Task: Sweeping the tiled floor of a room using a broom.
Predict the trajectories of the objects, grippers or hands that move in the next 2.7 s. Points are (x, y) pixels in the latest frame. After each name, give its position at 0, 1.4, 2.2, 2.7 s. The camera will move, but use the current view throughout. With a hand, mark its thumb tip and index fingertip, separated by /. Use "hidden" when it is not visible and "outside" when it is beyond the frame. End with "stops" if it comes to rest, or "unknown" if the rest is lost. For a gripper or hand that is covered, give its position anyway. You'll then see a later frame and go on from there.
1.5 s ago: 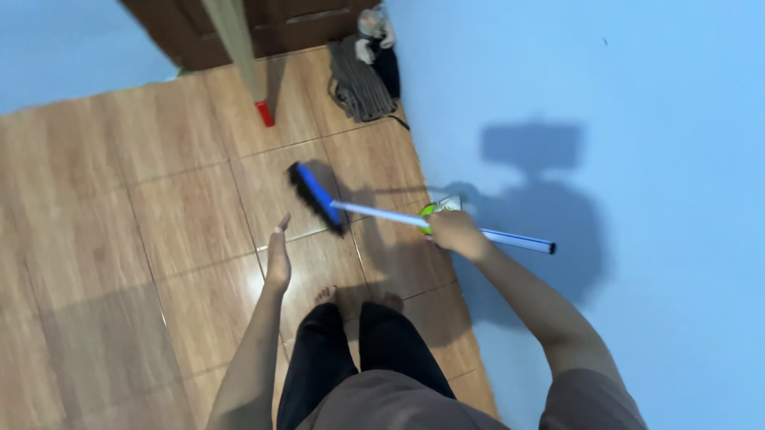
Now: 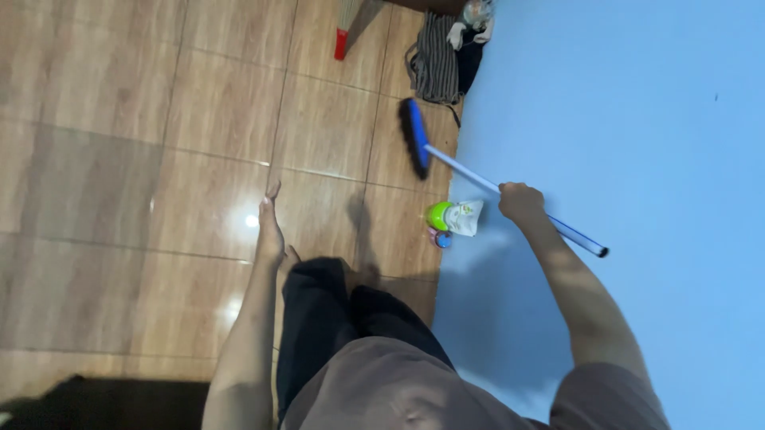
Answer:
blue broom with black bristles: (472, 176) (397, 143) (277, 208) (361, 132)
left hand: (265, 199)/(278, 184) (155, 160)/(174, 146) (169, 149)/(187, 138) (256, 107)/(272, 103)
right hand: (507, 200)/(504, 197) (428, 153)/(435, 154) (314, 202)/(315, 204) (394, 157)/(390, 160)

